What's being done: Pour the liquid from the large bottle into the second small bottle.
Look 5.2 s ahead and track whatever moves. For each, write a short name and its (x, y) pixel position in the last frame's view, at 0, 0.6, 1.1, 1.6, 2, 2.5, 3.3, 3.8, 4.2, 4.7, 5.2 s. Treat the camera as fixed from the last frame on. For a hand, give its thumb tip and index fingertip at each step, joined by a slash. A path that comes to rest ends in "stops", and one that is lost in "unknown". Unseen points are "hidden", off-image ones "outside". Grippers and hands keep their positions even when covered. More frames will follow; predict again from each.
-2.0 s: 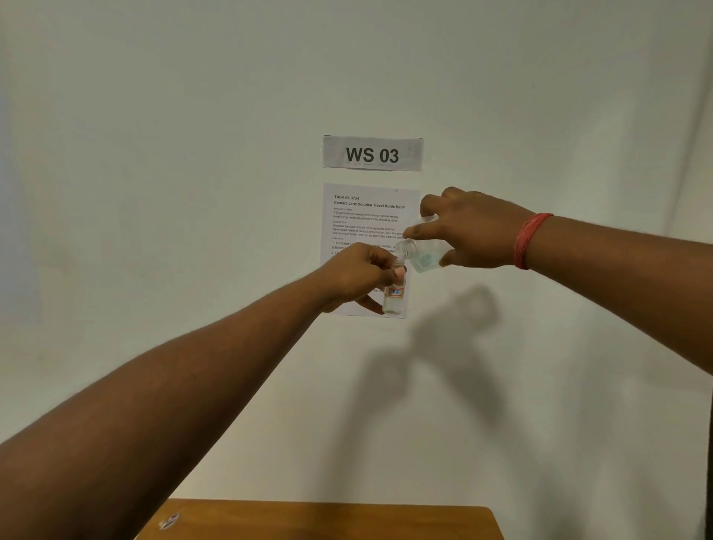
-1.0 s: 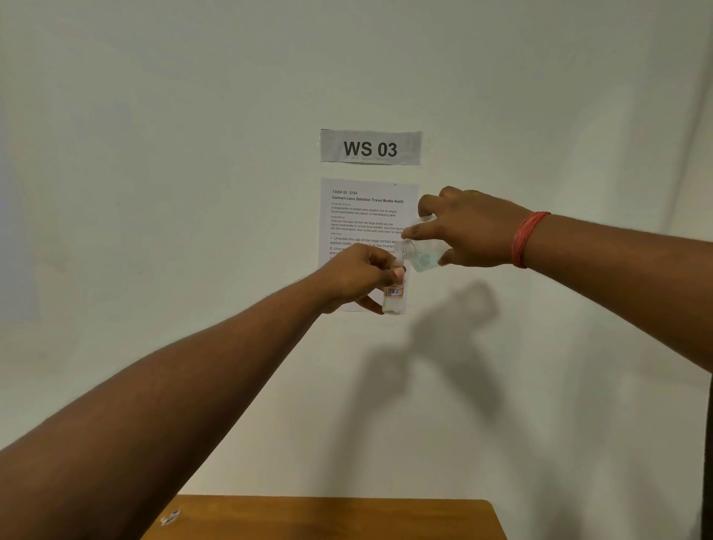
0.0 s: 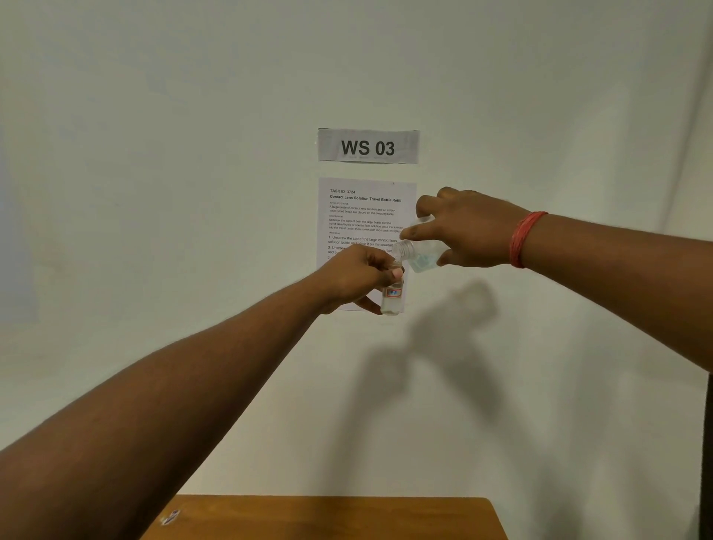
large clear solution bottle: (430, 249) (431, 251) (432, 251) (433, 255) (436, 256) (447, 278) (455, 406) (410, 510) outside outside outside
small clear bottle with orange label: (392, 292) (394, 294) (394, 294) (394, 298) (396, 300) (404, 320) (410, 423) outside outside outside outside
left hand: (397, 273)/(398, 278) (398, 276)/(400, 280) (401, 276)/(401, 281) (401, 279)/(402, 285) (403, 281)/(404, 287) (411, 301)/(412, 305) (416, 407)/(417, 399) outside outside outside outside
right hand: (437, 263)/(398, 229) (439, 265)/(399, 231) (441, 265)/(399, 232) (441, 269)/(400, 235) (444, 270)/(403, 236) (453, 293)/(414, 255) (449, 406)/(444, 355) (409, 513)/(414, 458) outside/(395, 527) outside outside

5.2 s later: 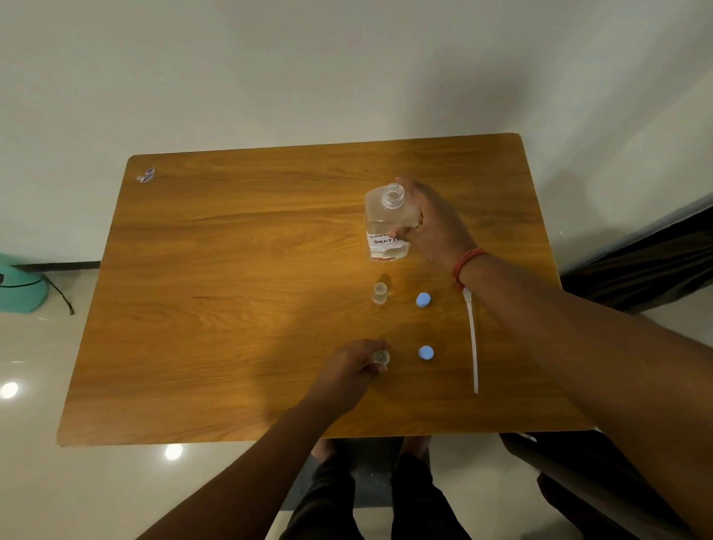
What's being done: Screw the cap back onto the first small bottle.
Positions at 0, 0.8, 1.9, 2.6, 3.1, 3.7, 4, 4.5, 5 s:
small clear bottle with pink label: (380, 293) (380, 293) (380, 290) (388, 274) (410, 22) hidden hidden hidden hidden
small blue cap: (423, 299) (423, 299) (423, 301) (430, 262) outside hidden hidden hidden hidden
left hand: (379, 364)/(387, 341) (378, 372)/(376, 338) (384, 298)/(386, 280) (391, 273)/(399, 259) outside unknown
right hand: (389, 235)/(396, 181) (393, 244)/(420, 180) (423, 305)/(420, 298) (426, 266)/(423, 252) outside unknown

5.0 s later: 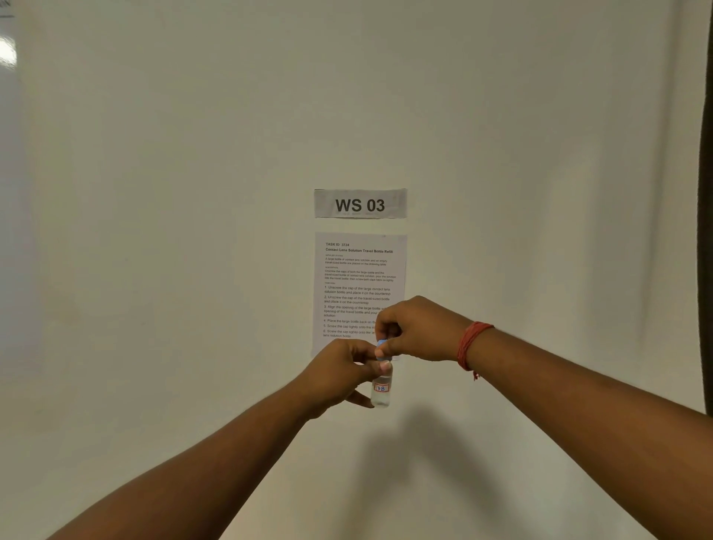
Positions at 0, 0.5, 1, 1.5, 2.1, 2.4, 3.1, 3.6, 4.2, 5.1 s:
small clear bottle with pink label: (382, 383) (381, 382) (381, 381) (379, 381) (377, 382) (378, 386) (377, 387) (377, 389) (379, 388) (381, 424)
small blue cap: (383, 347) (382, 350) (381, 349) (379, 350) (378, 351) (379, 353) (378, 356) (379, 358) (379, 357) (382, 397)
left hand: (388, 364)/(389, 364) (386, 363)/(387, 363) (384, 361)/(386, 360) (383, 361)/(385, 360) (381, 362)/(383, 361) (382, 366)/(383, 363) (381, 367)/(384, 365) (381, 369)/(383, 369) (380, 366)/(385, 366) (380, 408)/(384, 406)
right hand: (375, 347)/(381, 341) (381, 343)/(372, 340) (376, 347)/(366, 340) (377, 344)/(363, 336) (381, 347)/(367, 341) (377, 349)/(363, 337) (378, 354)/(370, 349) (381, 355)/(369, 350) (380, 352)/(375, 352) (384, 392)/(378, 391)

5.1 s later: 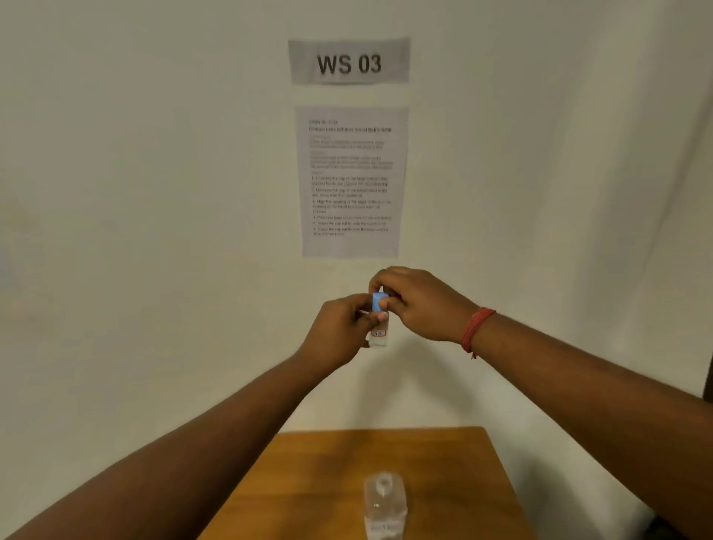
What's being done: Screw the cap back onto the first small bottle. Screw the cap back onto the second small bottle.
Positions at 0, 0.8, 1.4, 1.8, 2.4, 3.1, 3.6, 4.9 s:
small clear bottle with orange label: hidden outside outside outside outside outside outside (409, 272)
small clear bottle with pink label: (379, 328) outside outside outside outside outside outside hidden
small blue cap: (380, 302) outside outside outside outside outside outside hidden
small blue cap: hidden outside outside outside outside outside outside (438, 228)
left hand: (377, 313)/(381, 310) outside outside outside outside outside outside (413, 251)/(417, 247)
right hand: (382, 296)/(375, 295) outside outside outside outside outside outside (432, 229)/(424, 221)

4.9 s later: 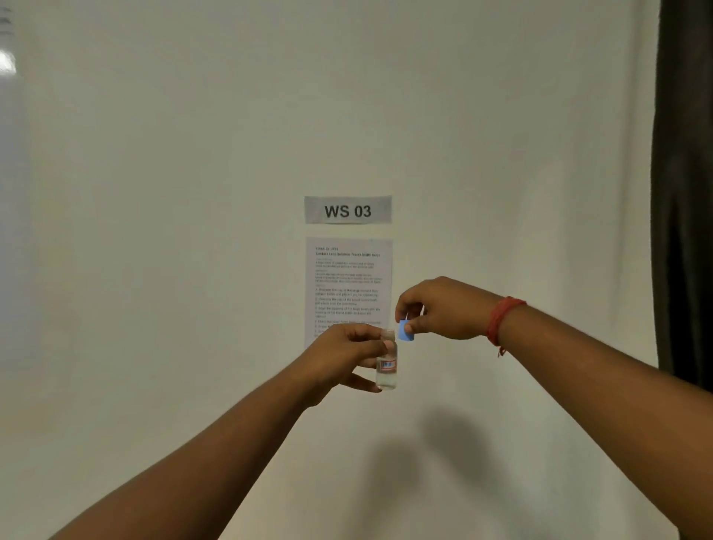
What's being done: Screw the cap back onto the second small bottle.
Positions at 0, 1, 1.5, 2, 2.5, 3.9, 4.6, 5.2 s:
small clear bottle with orange label: (387, 362) (379, 314) (377, 318) (376, 323) (376, 321) (377, 328) stops
small blue cap: (405, 330) (379, 278) (377, 286) (377, 295) (374, 291) (378, 298) (378, 301) (379, 306)
left hand: (389, 346)/(394, 342) (380, 298)/(387, 301) (378, 301)/(385, 304) (376, 307)/(383, 310) (375, 304)/(382, 307) (377, 312)/(384, 313) stops
right hand: (404, 329)/(398, 322) (378, 275)/(371, 269) (375, 282)/(374, 279) (367, 287)/(379, 286) (373, 284)/(370, 284) (374, 289)/(365, 284) (377, 296)/(370, 294) (373, 295)/(375, 296)

